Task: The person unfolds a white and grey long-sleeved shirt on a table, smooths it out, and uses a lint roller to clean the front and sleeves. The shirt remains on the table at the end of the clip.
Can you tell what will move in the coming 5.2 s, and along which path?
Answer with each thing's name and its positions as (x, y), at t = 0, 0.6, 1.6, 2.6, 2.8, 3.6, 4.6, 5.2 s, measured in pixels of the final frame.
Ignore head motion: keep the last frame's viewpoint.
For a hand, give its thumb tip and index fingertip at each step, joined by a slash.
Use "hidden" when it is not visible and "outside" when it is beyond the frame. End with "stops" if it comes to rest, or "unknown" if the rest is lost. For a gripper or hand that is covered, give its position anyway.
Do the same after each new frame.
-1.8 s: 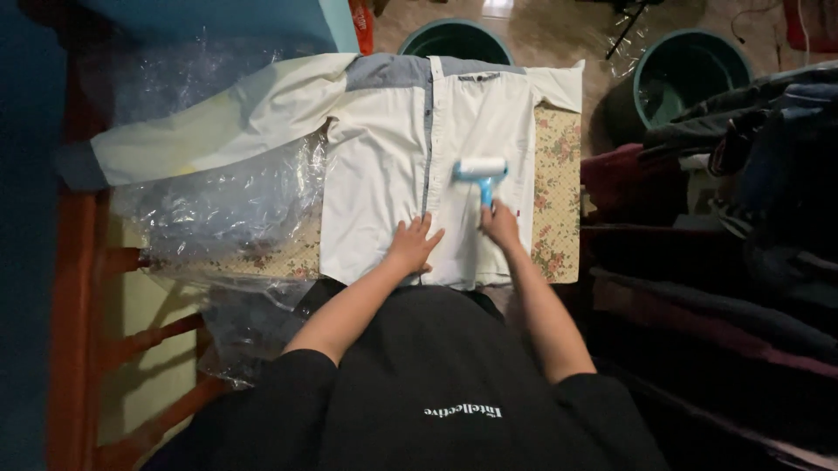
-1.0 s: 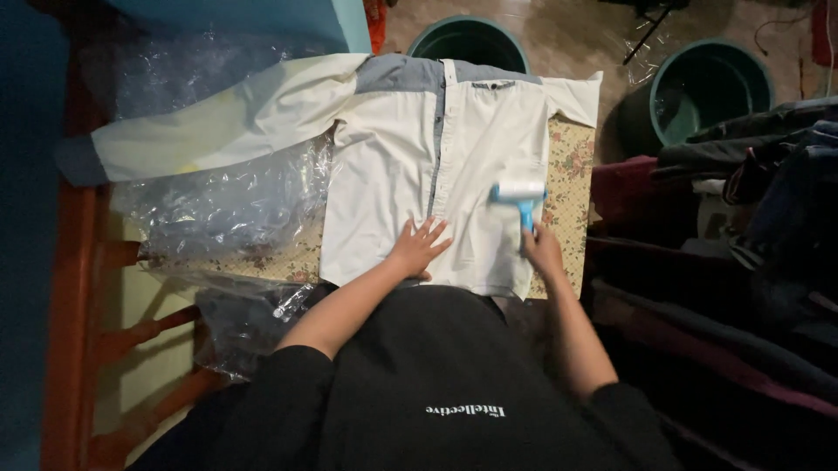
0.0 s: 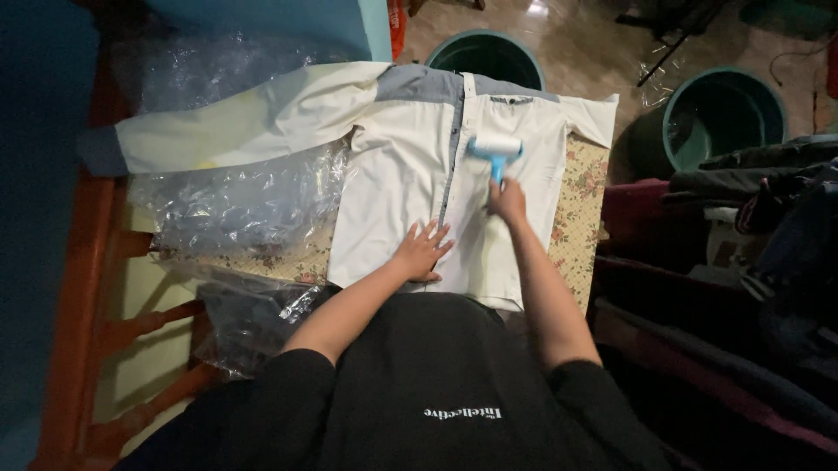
white and grey long-sleeved shirt: (449, 183) (449, 183) (449, 183) (449, 183) (449, 183) (449, 183) (448, 180) (449, 161)
blue lint roller: (496, 157) (486, 233) (420, 205) (408, 148) (416, 117) (424, 165) (485, 197) (485, 152)
left hand: (439, 279)/(453, 242) (428, 293)/(435, 265) (403, 300)/(417, 282) (377, 285)/(383, 250) (376, 284)/(383, 250) (384, 282)/(385, 248) (400, 220)/(399, 187) (410, 178)/(406, 146)
right hand: (487, 182)/(494, 182) (482, 265)/(487, 256) (411, 229)/(422, 222) (400, 164)/(412, 163) (402, 131)/(415, 135) (427, 190)/(432, 189) (482, 222)/(501, 211) (486, 172)/(506, 156)

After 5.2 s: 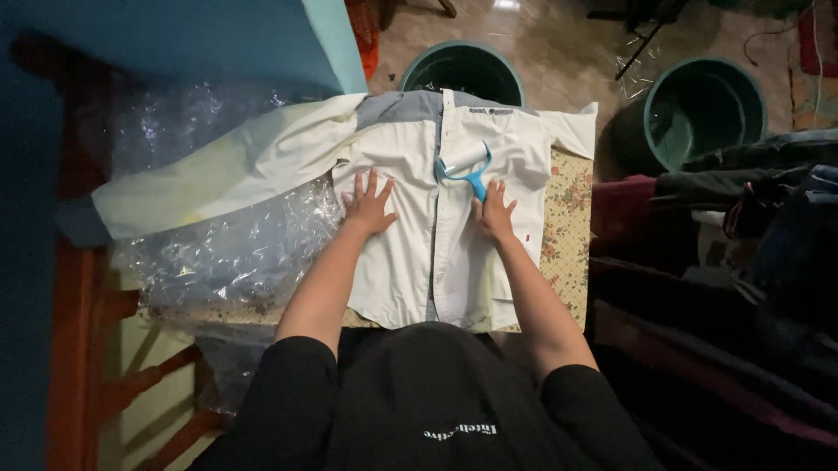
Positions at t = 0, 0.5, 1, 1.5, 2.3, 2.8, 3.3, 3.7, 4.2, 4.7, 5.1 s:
white and grey long-sleeved shirt: (436, 190) (436, 165) (434, 172) (434, 172) (447, 153) (444, 186) (442, 179) (442, 167) (442, 154) stops
blue lint roller: (471, 174) (472, 145) (540, 193) (581, 228) stops
left hand: (397, 214)/(390, 182) (397, 179)/(388, 147) (376, 241)/(361, 213) (363, 250)/(336, 229) (375, 165)/(375, 155) (380, 282)/(365, 271) (391, 212)/(379, 184) (394, 190)/(383, 157) (392, 183)/(380, 142) (452, 252)/(467, 219) (456, 285)/(460, 266)
right hand: (474, 198)/(492, 179) (474, 169)/(493, 151) (528, 221)/(540, 211) (554, 251)/(587, 244) (553, 173)/(561, 152) (515, 289)/(534, 264) (487, 199)/(508, 161) (474, 179)/(495, 137) (477, 166)/(498, 124) (537, 145)/(574, 122) (543, 132)/(562, 109)

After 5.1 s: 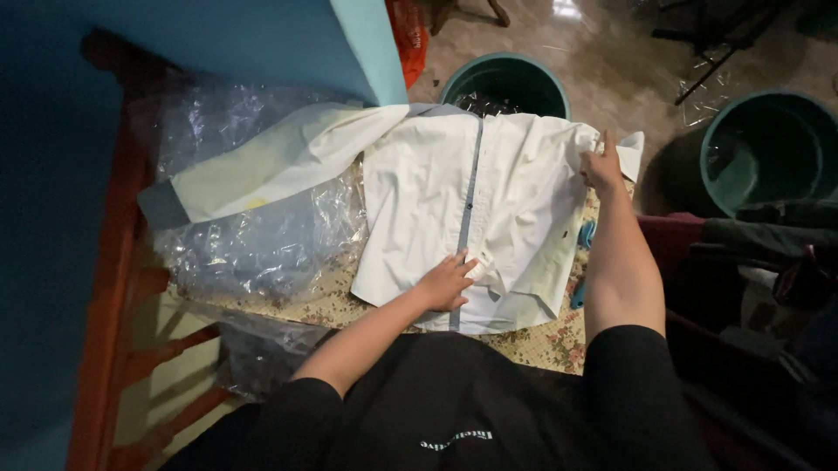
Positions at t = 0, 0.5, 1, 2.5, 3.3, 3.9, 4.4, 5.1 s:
white and grey long-sleeved shirt: (474, 161) (479, 174) (479, 174) (482, 181) (474, 185) stops
blue lint roller: (585, 242) (585, 242) (585, 242) (585, 242) (585, 242) (533, 250) (515, 262) (515, 262)
left hand: (466, 301)/(473, 282) (461, 311)/(472, 289) (442, 320)/(452, 293) (462, 323)/(463, 318) (448, 326)/(450, 324) (461, 326)/(456, 320) (448, 324)/(465, 296) (447, 329)/(464, 297)
right hand: (581, 153)/(605, 130) (552, 185)/(582, 163) (499, 308)/(515, 276) (543, 308)/(547, 310) (596, 301)/(625, 301) (527, 287)/(533, 288) (568, 282)/(610, 285) (567, 294)/(592, 276)

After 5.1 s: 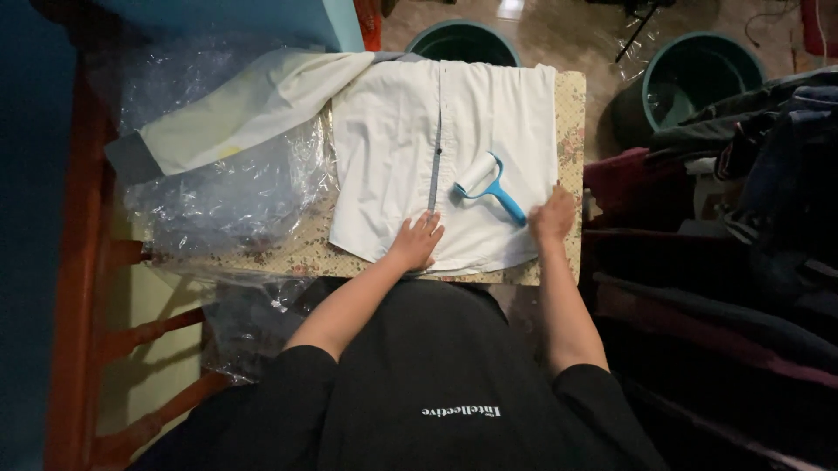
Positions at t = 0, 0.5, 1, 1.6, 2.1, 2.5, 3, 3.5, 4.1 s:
blue lint roller: (488, 184) (479, 217) (481, 142) (499, 236) (510, 107) (522, 155) (535, 129) (415, 196) (408, 149)
left hand: (430, 260)/(442, 227) (431, 261)/(437, 220) (431, 263)/(442, 223) (430, 264)/(453, 225) (428, 266)/(454, 230) (429, 266)/(455, 230) (431, 263)/(439, 212) (400, 276)/(393, 242) (402, 272)/(398, 249)
right hand: (538, 209)/(558, 186) (476, 246)/(485, 236) (477, 160)/(488, 155) (501, 259)/(506, 255) (504, 125)/(513, 128) (519, 183)/(523, 189) (534, 146)/(542, 149) (415, 221)/(421, 224) (404, 169)/(416, 166)

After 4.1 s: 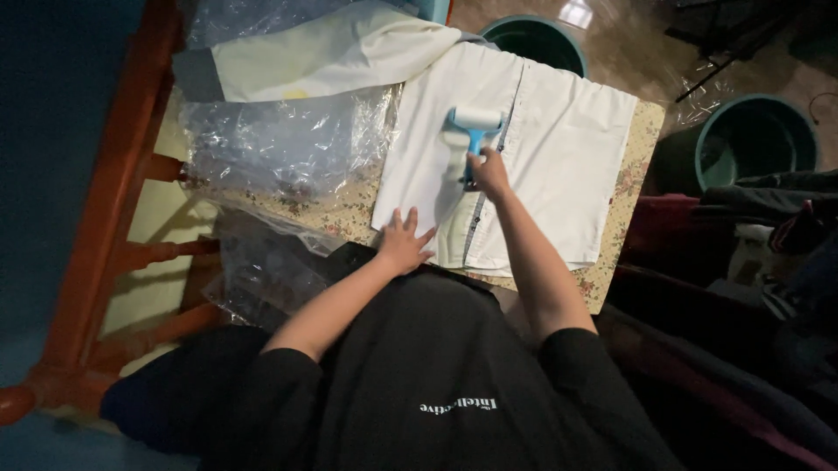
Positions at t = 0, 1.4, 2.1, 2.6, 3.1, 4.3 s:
white and grey long-sleeved shirt: (508, 113) (508, 113) (508, 113) (510, 118) (493, 179) (479, 230)
blue lint roller: (474, 132) (427, 183) (528, 152) (600, 185) (567, 260) (586, 252)
left hand: (434, 253)/(434, 230) (414, 234)/(392, 188) (409, 215)/(389, 186) (393, 195)/(388, 190) (367, 240)/(364, 241) (395, 243)/(382, 242)
right hand: (464, 151)/(475, 151) (422, 205)/(434, 207) (524, 188)/(523, 190) (584, 208)/(589, 209) (552, 285)/(552, 285) (576, 282)/(577, 286)

